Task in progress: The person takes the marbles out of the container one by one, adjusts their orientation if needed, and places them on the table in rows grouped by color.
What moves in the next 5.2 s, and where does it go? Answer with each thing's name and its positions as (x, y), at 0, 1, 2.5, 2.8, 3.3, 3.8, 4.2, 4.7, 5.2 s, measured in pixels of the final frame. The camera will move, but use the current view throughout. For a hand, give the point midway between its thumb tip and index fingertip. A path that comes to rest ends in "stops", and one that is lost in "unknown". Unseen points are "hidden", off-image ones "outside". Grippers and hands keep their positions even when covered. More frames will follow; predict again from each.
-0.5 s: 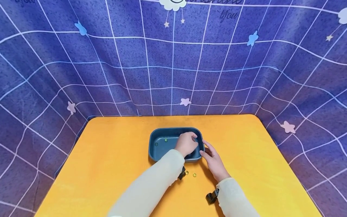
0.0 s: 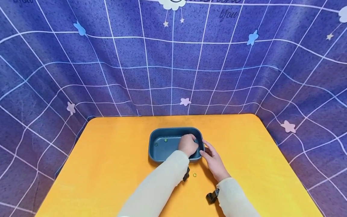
yellow glass marble: hidden hidden (194, 143) (191, 149) (179, 162) (165, 168) (162, 172) (164, 173) (165, 173)
left hand: (193, 142) (193, 145) (192, 144) (188, 149) (177, 163) (162, 169) (160, 172) (162, 173) (163, 173)

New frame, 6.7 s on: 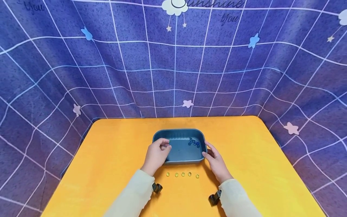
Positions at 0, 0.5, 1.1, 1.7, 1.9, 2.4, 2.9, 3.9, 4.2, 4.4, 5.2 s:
yellow glass marble: hidden hidden hidden (172, 141) (173, 141) (174, 140) (170, 149) (161, 173) stops
left hand: (167, 144) (170, 138) (168, 141) (169, 144) (170, 144) (171, 140) (168, 150) (158, 172) stops

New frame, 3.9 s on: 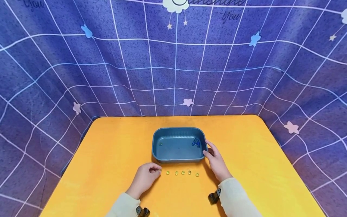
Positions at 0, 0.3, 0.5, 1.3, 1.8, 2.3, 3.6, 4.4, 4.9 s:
yellow glass marble: (161, 144) (161, 144) (161, 144) (161, 144) (161, 144) (161, 144) hidden hidden (198, 143)
left hand: (158, 171) (159, 173) (159, 173) (158, 173) (158, 172) (169, 156) (198, 141) (196, 144) (195, 143)

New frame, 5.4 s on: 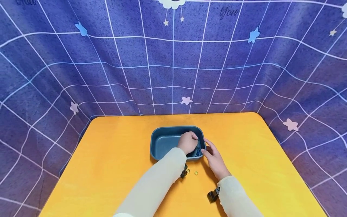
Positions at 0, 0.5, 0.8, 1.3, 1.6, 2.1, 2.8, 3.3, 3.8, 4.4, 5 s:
yellow glass marble: (197, 140) (193, 141) (187, 145) (168, 154) (154, 157) (150, 164) (151, 171) stops
left hand: (194, 140) (190, 141) (184, 145) (165, 154) (151, 156) (147, 163) (148, 170) (148, 170) (148, 165) (177, 153) (192, 150)

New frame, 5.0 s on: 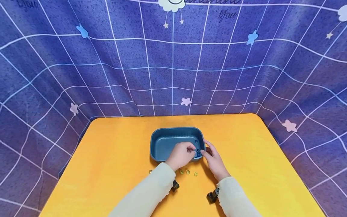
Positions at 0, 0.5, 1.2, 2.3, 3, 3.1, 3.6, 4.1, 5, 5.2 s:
blue glass marble: hidden hidden hidden (198, 147) (196, 151) (196, 153) (195, 161) (196, 172) (199, 184) (199, 184)
left hand: (192, 151) (194, 150) (195, 151) (195, 148) (192, 151) (193, 153) (192, 161) (193, 171) (196, 184) (196, 184)

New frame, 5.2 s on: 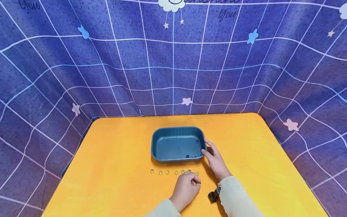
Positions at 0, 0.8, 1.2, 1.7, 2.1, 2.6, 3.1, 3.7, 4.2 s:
left hand: (197, 184) (198, 184) (199, 183) (199, 183) (198, 173) (195, 147) (195, 141) (198, 143) (196, 147)

